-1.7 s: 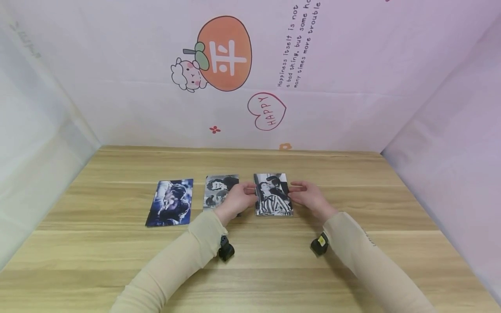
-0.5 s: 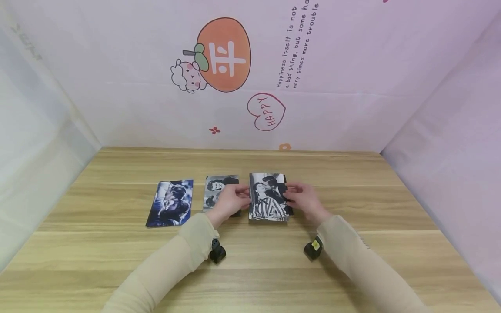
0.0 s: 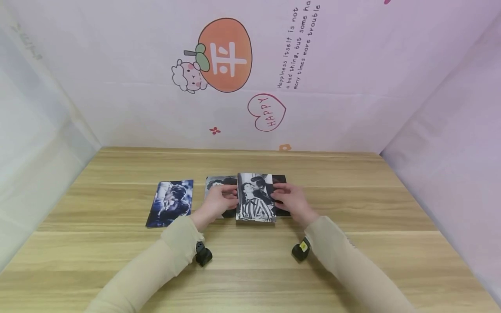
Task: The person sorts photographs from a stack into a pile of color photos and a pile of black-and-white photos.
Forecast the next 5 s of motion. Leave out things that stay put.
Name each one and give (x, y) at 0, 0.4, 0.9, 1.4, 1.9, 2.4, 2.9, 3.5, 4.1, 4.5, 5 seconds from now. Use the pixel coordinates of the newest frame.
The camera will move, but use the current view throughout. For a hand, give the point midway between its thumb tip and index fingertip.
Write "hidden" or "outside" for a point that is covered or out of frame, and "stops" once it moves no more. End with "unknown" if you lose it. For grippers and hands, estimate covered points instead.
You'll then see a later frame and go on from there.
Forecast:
black-and-white photo of couple with striped shirt: (256, 197) (245, 196) (233, 195) (224, 192) stops
left hand: (243, 194) (232, 193) (220, 192) (211, 191) (211, 191) (211, 193) (211, 193) (211, 190) (223, 191) (235, 195) (247, 196)
right hand: (277, 191) (266, 189) (255, 188) (246, 186) (245, 186) (245, 187) (245, 189) (244, 187) (257, 188) (275, 192) (288, 192)

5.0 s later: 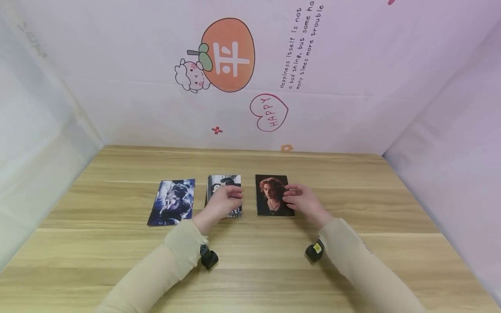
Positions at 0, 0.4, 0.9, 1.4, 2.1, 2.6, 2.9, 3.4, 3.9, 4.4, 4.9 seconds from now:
left hand: (249, 196) (256, 196) (261, 195) (263, 195) (264, 193) (264, 193) (264, 193) (264, 193) (264, 193) (262, 190) (255, 191)
right hand: (289, 192) (295, 193) (300, 191) (301, 192) (296, 191) (295, 191) (295, 191) (295, 191) (295, 190) (296, 188) (291, 190)

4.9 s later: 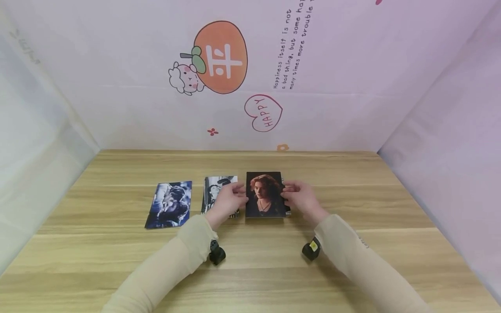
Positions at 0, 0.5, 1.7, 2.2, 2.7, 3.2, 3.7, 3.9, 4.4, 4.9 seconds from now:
color portrait photo of red-haired woman: (265, 195) (254, 197) (208, 198) (187, 200) (175, 203) (171, 203) stops
left hand: (251, 191) (240, 195) (195, 194) (174, 198) (162, 201) (158, 201) (158, 202) (157, 202) (164, 193) (189, 191)
right hand: (287, 189) (276, 192) (232, 190) (212, 194) (201, 196) (198, 196) (196, 197) (196, 196) (207, 189) (226, 192)

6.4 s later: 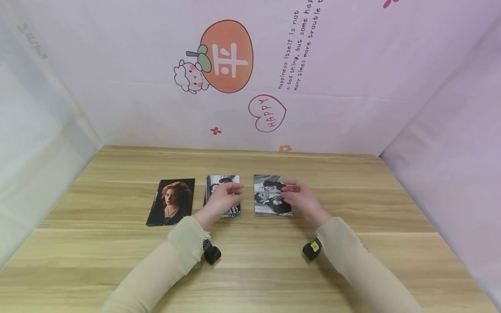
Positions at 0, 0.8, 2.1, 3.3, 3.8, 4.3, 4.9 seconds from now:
black-and-white photo of people by window blinds: (272, 195) (272, 195) (272, 195) (265, 195) (257, 196) (245, 196) (229, 193)
left hand: (248, 192) (259, 191) (262, 192) (253, 192) (244, 193) (232, 193) (217, 191)
right hand: (288, 188) (294, 188) (292, 189) (288, 190) (280, 189) (268, 189) (252, 186)

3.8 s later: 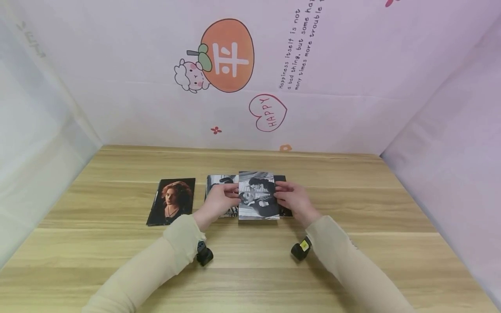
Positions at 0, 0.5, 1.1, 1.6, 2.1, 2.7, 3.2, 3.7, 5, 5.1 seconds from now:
black-and-white photo of people by window blinds: (258, 196) (246, 195) (230, 193) (226, 193) (223, 196) stops
left hand: (245, 193) (232, 193) (217, 191) (213, 191) (212, 195) (212, 196) (211, 194) (218, 189) (257, 188) (257, 188)
right hand: (280, 189) (268, 189) (252, 186) (247, 187) (245, 189) (246, 190) (246, 189) (250, 184) (280, 189) (282, 188)

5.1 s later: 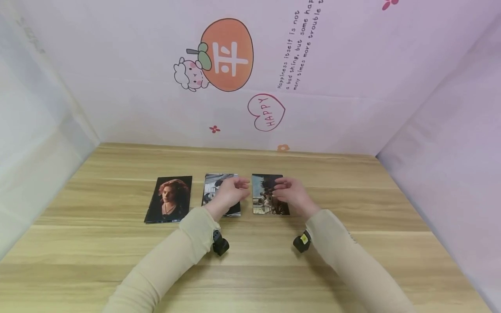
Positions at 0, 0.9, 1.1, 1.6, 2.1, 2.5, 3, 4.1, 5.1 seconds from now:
left hand: (255, 187) (257, 191) (258, 191) (261, 192) (261, 193) (262, 194) (262, 194) (263, 194) (250, 188)
right hand: (279, 187) (288, 191) (289, 191) (289, 192) (290, 192) (289, 191) (292, 188) (291, 188) (284, 186)

